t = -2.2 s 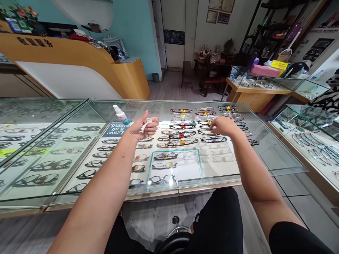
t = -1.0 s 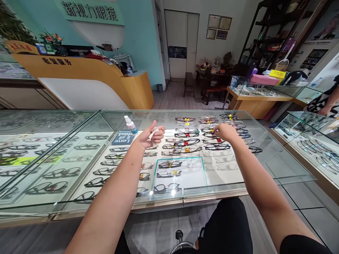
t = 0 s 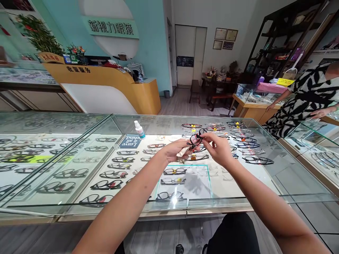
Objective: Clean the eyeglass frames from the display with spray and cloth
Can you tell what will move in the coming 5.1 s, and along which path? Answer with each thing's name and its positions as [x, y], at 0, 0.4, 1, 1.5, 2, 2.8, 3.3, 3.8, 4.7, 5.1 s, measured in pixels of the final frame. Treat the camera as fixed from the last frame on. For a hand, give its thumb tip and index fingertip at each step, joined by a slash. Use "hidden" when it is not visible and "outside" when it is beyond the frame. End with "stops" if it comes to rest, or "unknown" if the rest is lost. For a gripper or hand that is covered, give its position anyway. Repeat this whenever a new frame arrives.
black-framed eyeglasses: [198, 137] [199, 137] [200, 138] [205, 142] [204, 137] [214, 130] [220, 126] [218, 126] stops
cream cleaning cloth: [182, 151] [186, 142] [186, 141] [171, 143] [179, 146] [181, 144] [177, 137] [168, 137] [172, 138] [172, 139]
left hand: [199, 142]/[196, 147] [201, 141]/[195, 141] [201, 141]/[195, 142] [180, 136]/[176, 137] [192, 133]/[191, 135] [192, 131]/[188, 135] [181, 137]/[183, 127] [171, 130]/[170, 129] [173, 130]/[172, 128] [170, 129]/[169, 128]
right hand: [202, 141]/[198, 138] [201, 137]/[201, 138] [201, 139]/[202, 142] [205, 143]/[209, 145] [207, 138]/[207, 139] [214, 133]/[213, 131] [221, 127]/[220, 126] [219, 127]/[219, 127] [218, 129]/[217, 129] [217, 129]/[216, 129]

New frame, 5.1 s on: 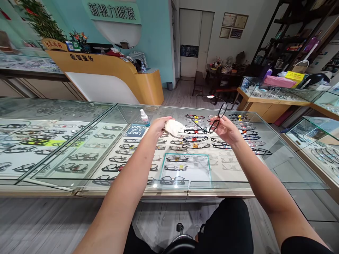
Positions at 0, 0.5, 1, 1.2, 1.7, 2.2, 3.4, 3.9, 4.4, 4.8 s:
black-framed eyeglasses: [218, 118] [219, 118] [227, 116] [227, 117] [203, 108] [197, 118] [188, 122] [194, 117] stops
small spray bottle: [145, 119] [145, 119] [142, 115] [144, 117] [157, 108] [171, 118] [176, 120] [180, 121] [175, 116] [138, 116]
left hand: [173, 119]/[172, 118] [160, 127]/[163, 120] [149, 115]/[140, 106] [148, 119]/[140, 113] [164, 109]/[161, 105] [164, 100]/[172, 119] [179, 109]/[179, 121] [184, 114]/[182, 124] [175, 107]/[178, 117] [145, 118]/[139, 115]
right hand: [218, 119]/[218, 120] [219, 118]/[219, 118] [229, 117]/[227, 117] [230, 118]/[228, 117] [205, 107]/[203, 111] [198, 115]/[199, 121] [188, 121]/[189, 124] [195, 116]/[195, 119] stops

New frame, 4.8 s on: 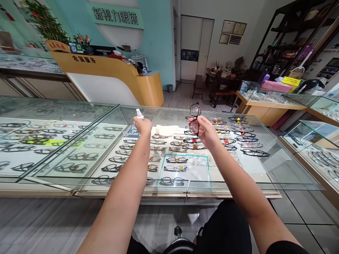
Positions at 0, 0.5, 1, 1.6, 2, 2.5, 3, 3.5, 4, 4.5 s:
cream cleaning cloth: [167, 131] [167, 131] [171, 130] [183, 123] [184, 125] [183, 125] [184, 125] [182, 119] [183, 115] [188, 116]
left hand: [146, 119]/[141, 116] [145, 123]/[136, 116] [166, 132]/[166, 128] [185, 118]/[183, 120] [189, 120]/[187, 122] [188, 119]/[186, 121] [187, 119]/[186, 120] [180, 112]/[174, 115] [187, 114]/[178, 115] [188, 113]/[185, 120]
right hand: [196, 117]/[196, 120] [196, 118]/[196, 121] [197, 118]/[198, 120] [197, 118]/[197, 120] [196, 118]/[198, 120] [196, 118]/[197, 120] [196, 118]/[197, 121] [196, 118]/[197, 121] [192, 120]/[192, 123] [189, 122]/[191, 125]

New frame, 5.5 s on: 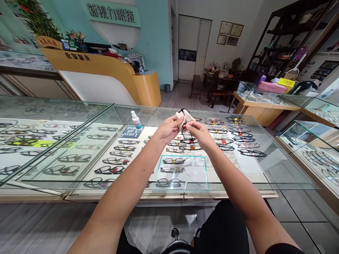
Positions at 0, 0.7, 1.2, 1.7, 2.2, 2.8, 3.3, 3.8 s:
black-framed eyeglasses: [185, 124] [187, 123] [186, 123] [187, 126] [187, 127] [193, 120] stops
cream cleaning cloth: [184, 118] [187, 116] [187, 116] [184, 119] [186, 119] [183, 117] [190, 127] [190, 126]
left hand: [187, 117]/[184, 118] [189, 117]/[189, 120] [190, 120]/[187, 117] [185, 115]/[184, 121] [191, 123]/[188, 117] [183, 112]/[186, 117] [189, 119]/[190, 131] [198, 131]/[195, 127]
right hand: [184, 124]/[185, 128] [187, 123]/[188, 126] [186, 124]/[186, 128] [185, 127]/[183, 131] [189, 125]/[187, 128] [195, 119]/[192, 122] stops

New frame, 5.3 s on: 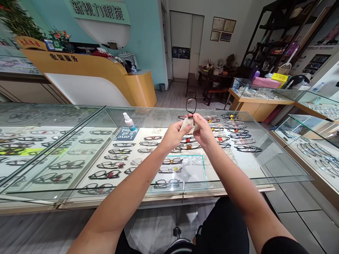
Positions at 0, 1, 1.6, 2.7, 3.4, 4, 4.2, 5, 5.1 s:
black-framed eyeglasses: [190, 114] [185, 117] [188, 117] [191, 114] [183, 118] [185, 108] [185, 72] [189, 62] [189, 64]
cream cleaning cloth: [188, 126] [185, 129] [187, 130] [185, 122] [172, 123] [160, 115] [146, 84] [141, 77] [143, 79]
left hand: [195, 126]/[192, 129] [184, 116]/[187, 120] [195, 125]/[191, 121] [181, 115]/[187, 119] [189, 125]/[175, 107] [183, 112]/[165, 95] [182, 82]/[151, 57] [186, 80]/[149, 49] [187, 79]/[149, 50]
right hand: [192, 115]/[191, 117] [186, 118]/[185, 120] [189, 115]/[186, 117] [192, 114]/[189, 116] [190, 119]/[190, 127] [220, 96]/[216, 107] [252, 62]/[230, 91] [199, 85]/[216, 47] [199, 85]/[213, 53]

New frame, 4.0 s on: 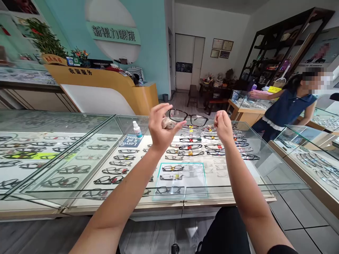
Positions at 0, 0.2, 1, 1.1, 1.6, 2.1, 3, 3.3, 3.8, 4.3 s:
black-framed eyeglasses: [189, 118] [190, 91] [194, 87] [194, 87] [195, 85] [195, 82] stops
cream cleaning cloth: [168, 123] [160, 100] [160, 97] [160, 98] [159, 96] [160, 95] [163, 96] stops
left hand: [187, 121]/[173, 107] [188, 99]/[165, 80] [192, 98]/[166, 78] [192, 97]/[166, 78] [188, 99]/[170, 75] [184, 96]/[169, 69] [188, 94]/[170, 72] [188, 93]/[168, 70] [187, 95]/[167, 68] [187, 96]/[167, 72]
right hand: [218, 108]/[215, 117] [241, 85]/[226, 105] [201, 102]/[213, 77] [201, 101]/[211, 80] [205, 99]/[215, 80] [209, 97]/[219, 78] [212, 95]/[219, 74] [211, 95]/[218, 76] stops

